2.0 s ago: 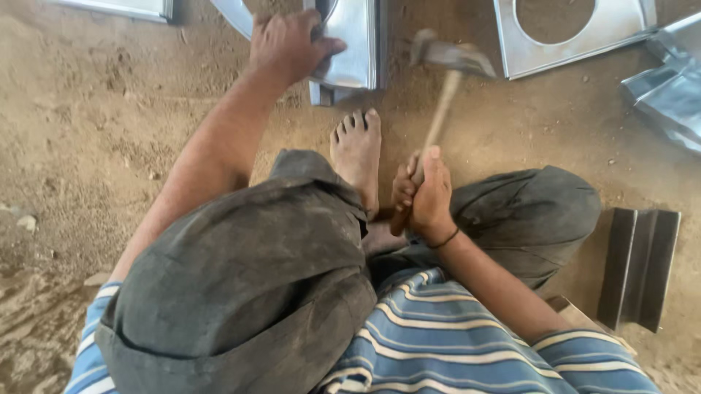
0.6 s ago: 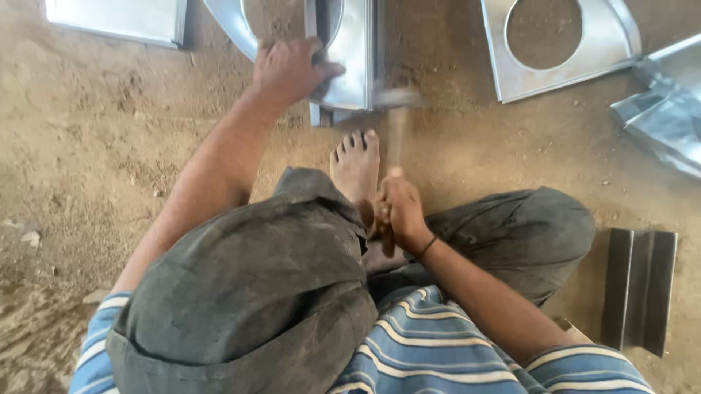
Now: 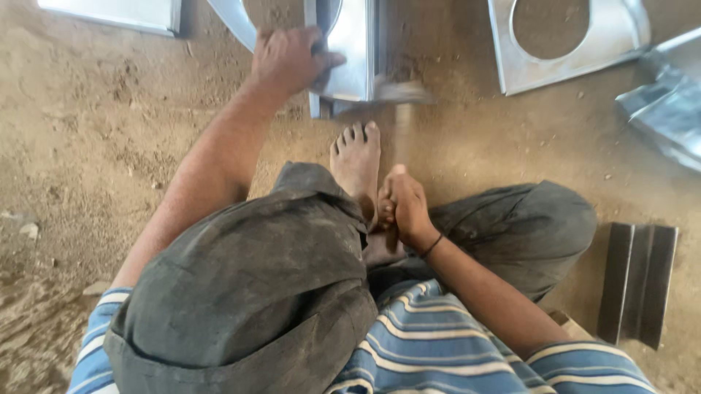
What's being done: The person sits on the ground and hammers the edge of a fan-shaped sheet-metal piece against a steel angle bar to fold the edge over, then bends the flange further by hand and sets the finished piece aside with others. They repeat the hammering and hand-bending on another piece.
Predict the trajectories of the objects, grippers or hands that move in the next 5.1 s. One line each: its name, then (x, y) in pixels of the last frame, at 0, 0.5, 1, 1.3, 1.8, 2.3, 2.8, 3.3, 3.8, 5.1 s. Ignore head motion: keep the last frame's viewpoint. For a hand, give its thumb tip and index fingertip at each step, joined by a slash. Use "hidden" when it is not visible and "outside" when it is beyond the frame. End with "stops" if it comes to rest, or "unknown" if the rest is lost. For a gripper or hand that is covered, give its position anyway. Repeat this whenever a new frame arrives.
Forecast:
wooden-handled hammer: (402, 144) (429, 159) (420, 154) (417, 153) (420, 150) (473, 156) (436, 142) (422, 136) (437, 126) (429, 130)
fan-shaped metal sheet with round hole: (298, 22) (293, 19) (294, 30) (281, 11) outside (302, 12) (321, 36) (306, 53) (313, 78) (283, 128)
left hand: (343, 58)/(318, 54) (339, 51)/(319, 44) (316, 59)/(310, 56) (307, 53)/(298, 30) outside (224, 45)/(261, 46) (230, 55)/(265, 65) (222, 57)/(254, 67) (217, 49)/(258, 77) (205, 76)/(240, 113)
right hand: (409, 165)/(395, 188) (416, 163)/(414, 178) (400, 161)/(400, 175) (397, 160)/(396, 173) (404, 156)/(405, 166) (437, 160)/(432, 176) (412, 160)/(417, 175) (403, 164)/(412, 167) (410, 156)/(418, 163) (425, 150)/(421, 168)

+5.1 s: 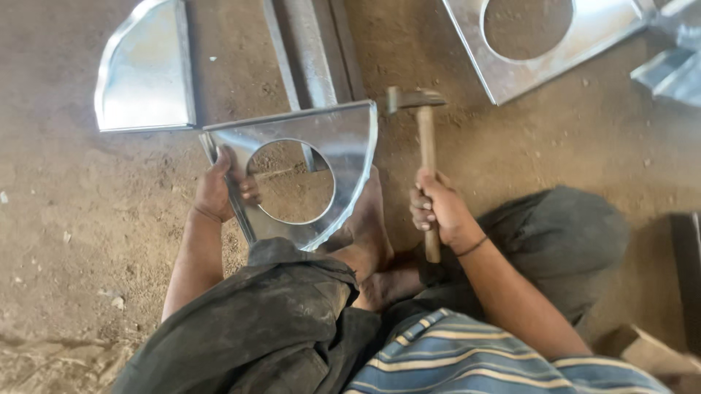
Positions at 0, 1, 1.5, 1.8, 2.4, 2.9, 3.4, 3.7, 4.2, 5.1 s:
wooden-handled hammer: (427, 153) (417, 178) (408, 186) stops
fan-shaped metal sheet with round hole: (291, 178) (310, 154) (391, 135) (614, 62) outside stops
fan-shaped metal sheet with round hole: (529, 24) (529, 24) (529, 24) (529, 24) (529, 24) outside (414, 114) (336, 28) (269, 85) (256, 76)
long steel rail: (315, 57) (315, 57) (315, 57) (315, 57) (315, 57) (315, 57) (315, 57) (315, 57) (315, 57) outside
left hand: (222, 146)/(256, 170) (231, 131)/(267, 145) (299, 99)/(327, 95) (313, 114)/(310, 95) (343, 136)/(336, 117) (355, 149)/(351, 132) (387, 145)/(399, 107) (311, 78)/(294, 82) (305, 127)/(305, 149) (309, 114)/(305, 142)
right hand: (429, 172)/(429, 190) (402, 181)/(408, 191) (429, 179)/(420, 184) (604, 135)/(605, 132) outside/(672, 55) (544, 54)/(535, 72) (499, 160)/(495, 161) (473, 148)/(465, 156) (411, 184)/(419, 170) (335, 129)/(349, 96)

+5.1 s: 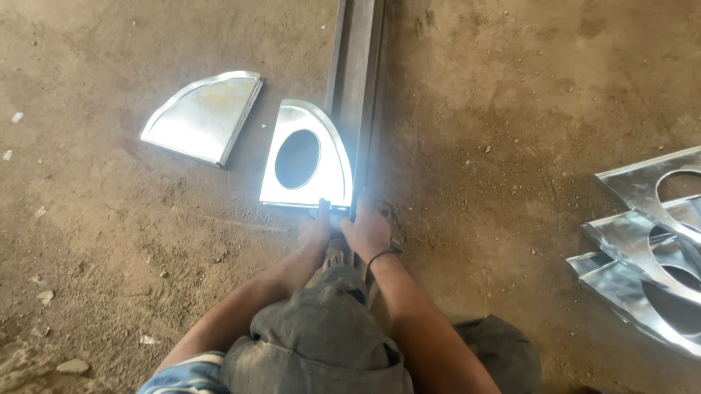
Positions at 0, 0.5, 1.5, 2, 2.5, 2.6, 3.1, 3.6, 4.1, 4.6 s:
wooden-handled hammer: (372, 291) (372, 291) (457, 318) (463, 304) (455, 271) (456, 273) (446, 273) (420, 270) (455, 268) (525, 277)
fan-shaped metal sheet with round hole: (300, 159) (301, 166) (304, 175) (313, 165) (322, 201) (326, 199) (336, 188) (336, 187) (337, 184) (350, 199)
long steel rail: (355, 98) (359, 127) (385, 166) stops
left hand: (324, 199)/(309, 218) (368, 208)/(353, 214) (350, 178)/(331, 160) (337, 189)/(317, 157) (359, 231)/(337, 217) (365, 231)/(344, 220) (381, 222)/(357, 209) (383, 222)/(359, 210) (382, 223)/(358, 208) (381, 244)/(362, 222)
right hand: (341, 218)/(361, 198) (393, 237)/(403, 228) (462, 298)/(465, 280) (460, 300)/(468, 275) (446, 294)/(443, 279) (447, 292)/(441, 285) (423, 305)/(428, 311) (430, 295)/(425, 306) (454, 294)/(437, 314) (482, 314)/(465, 317)

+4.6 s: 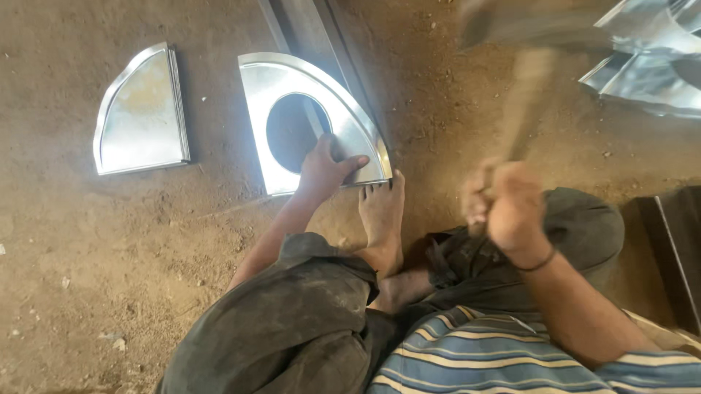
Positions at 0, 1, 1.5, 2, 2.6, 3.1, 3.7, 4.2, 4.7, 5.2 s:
wooden-handled hammer: (519, 115) (428, 183) (438, 178) (539, 158) (443, 137) (483, 136) (433, 176) (439, 154) (424, 162) (448, 136)
fan-shaped metal sheet with round hole: (302, 129) (302, 122) (307, 124) (314, 140) (303, 123) (307, 122) (309, 115) (318, 146) (312, 138) (311, 131)
left hand: (366, 160)/(338, 148) (356, 148)/(334, 144) (354, 135)/(333, 126) (366, 161)/(348, 158) (355, 133)/(341, 138) (353, 126)/(340, 133) (353, 119)/(337, 116) (364, 157)/(354, 150) (353, 142)/(350, 145) (350, 131)/(345, 135)
right hand: (492, 178)/(477, 189) (438, 200)/(436, 229) (435, 209)/(438, 236) (472, 199)/(463, 210) (460, 160)/(453, 190) (478, 168)/(456, 197) (436, 202)/(430, 230) (451, 167)/(442, 191) (449, 161)/(438, 189) (462, 159)/(447, 192)

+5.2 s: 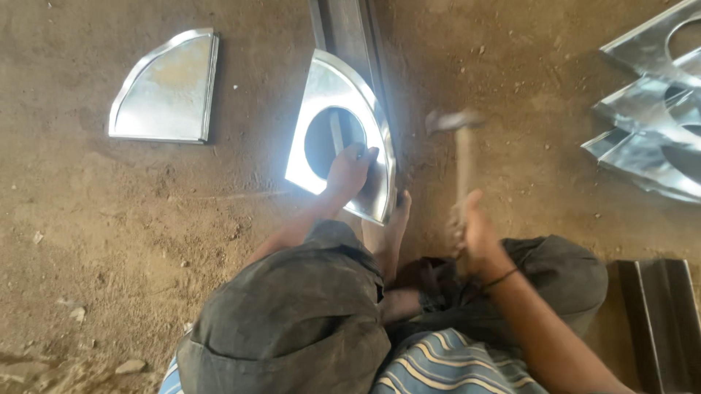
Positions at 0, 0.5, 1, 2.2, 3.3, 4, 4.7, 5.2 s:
wooden-handled hammer: (464, 173) (499, 187) (455, 178) (608, 179) (422, 184) (537, 186) (493, 185) (444, 194)
fan-shaped metal sheet with round hole: (337, 141) (338, 138) (333, 147) (339, 154) (335, 176) (340, 168) (341, 162) (338, 157)
left hand: (375, 149)/(367, 152) (371, 148)/(368, 158) (374, 151)/(367, 156) (371, 160)/(370, 168) (372, 194)/(365, 205) (375, 184)/(371, 195) (371, 173)/(369, 187) (371, 138)/(370, 145)
right hand: (474, 196)/(453, 225) (492, 212)/(463, 235) (468, 214)/(448, 241) (557, 206)/(517, 215) (440, 212)/(436, 232) (511, 213)/(475, 234) (476, 208)/(451, 235) (439, 229)/(438, 242)

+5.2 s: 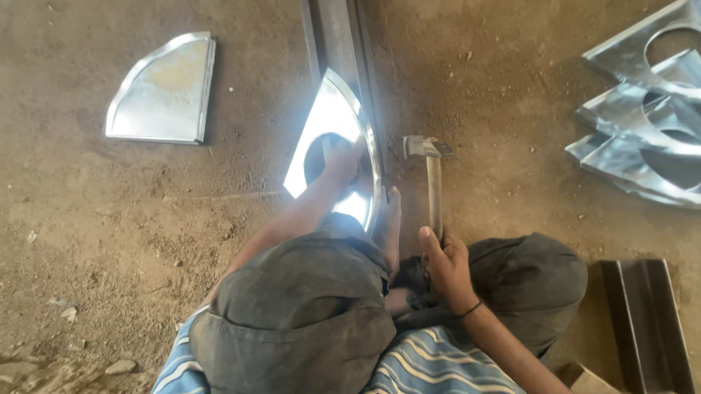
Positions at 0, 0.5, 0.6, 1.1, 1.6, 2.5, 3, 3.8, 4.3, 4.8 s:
wooden-handled hammer: (435, 197) (437, 200) (423, 194) (429, 182) (455, 181) (469, 195) (422, 202) (578, 202) (567, 206) (451, 206)
fan-shaped metal sheet with round hole: (333, 160) (325, 194) (320, 188) (327, 183) (331, 180) (332, 175) (326, 174) (321, 200) (322, 195) (324, 189)
left hand: (365, 142)/(364, 149) (369, 192)/(366, 201) (369, 184)/(363, 191) (368, 173)/(368, 184) (361, 171)/(363, 180) (355, 174)/(355, 175) (364, 177)/(367, 161) (363, 199)/(358, 214) (357, 195)/(357, 211) (359, 180)/(356, 191)
right hand: (429, 231)/(428, 244) (427, 217)/(417, 232) (429, 208)/(423, 228) (438, 201)/(430, 226) (465, 200)/(443, 223) (459, 214)/(437, 233) (430, 227)/(424, 251) (513, 241)/(487, 234) (503, 229)/(472, 233) (442, 222)/(424, 233)

